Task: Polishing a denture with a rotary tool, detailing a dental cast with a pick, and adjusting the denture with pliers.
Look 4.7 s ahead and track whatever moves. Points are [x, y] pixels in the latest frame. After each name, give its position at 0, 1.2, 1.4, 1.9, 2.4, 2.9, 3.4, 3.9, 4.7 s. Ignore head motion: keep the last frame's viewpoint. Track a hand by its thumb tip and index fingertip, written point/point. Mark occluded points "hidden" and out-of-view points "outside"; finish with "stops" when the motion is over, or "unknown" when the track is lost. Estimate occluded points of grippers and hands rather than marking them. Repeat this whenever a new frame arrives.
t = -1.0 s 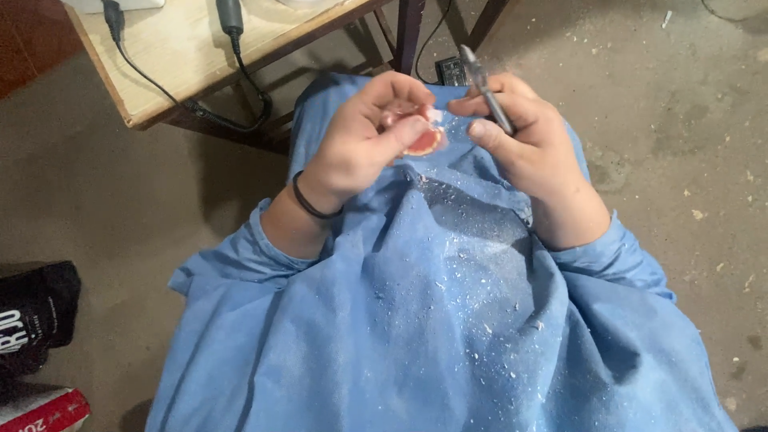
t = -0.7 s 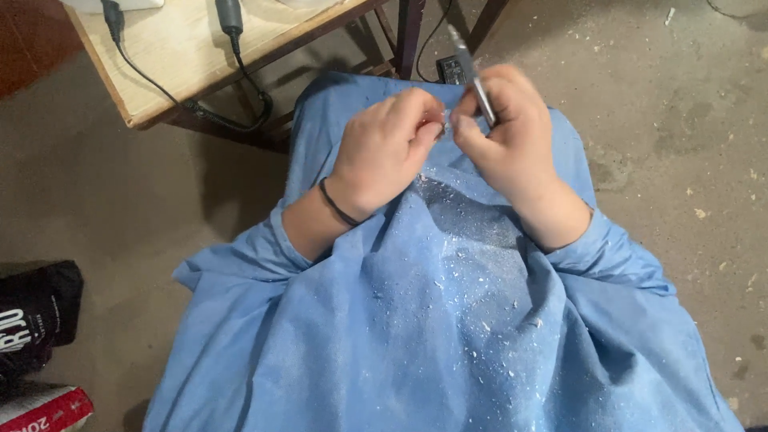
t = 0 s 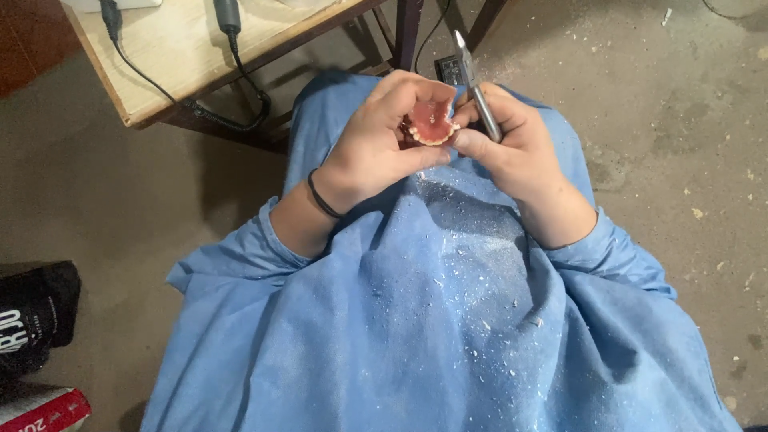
pink denture: [431, 124] [414, 139] [414, 139] [417, 133] [413, 147] [409, 157] [418, 139] [423, 129] [414, 100]
metal pliers: [476, 94] [478, 142] [477, 143] [474, 137] [473, 148] [468, 153] [471, 138] [470, 91] [533, 39]
left hand: [449, 158]/[449, 96] [434, 172]/[444, 114] [433, 169]/[443, 114] [443, 161]/[445, 111] [440, 170]/[441, 124] [431, 186]/[423, 143] [447, 161]/[430, 132] [451, 162]/[425, 107] [433, 110]/[416, 96]
right hand: [454, 136]/[455, 126] [512, 155]/[456, 155] [512, 157]/[455, 160] [497, 135]/[460, 153] [500, 151]/[459, 169] [490, 155]/[456, 174] [482, 134]/[462, 143] [443, 129]/[444, 116] [510, 63]/[517, 64]

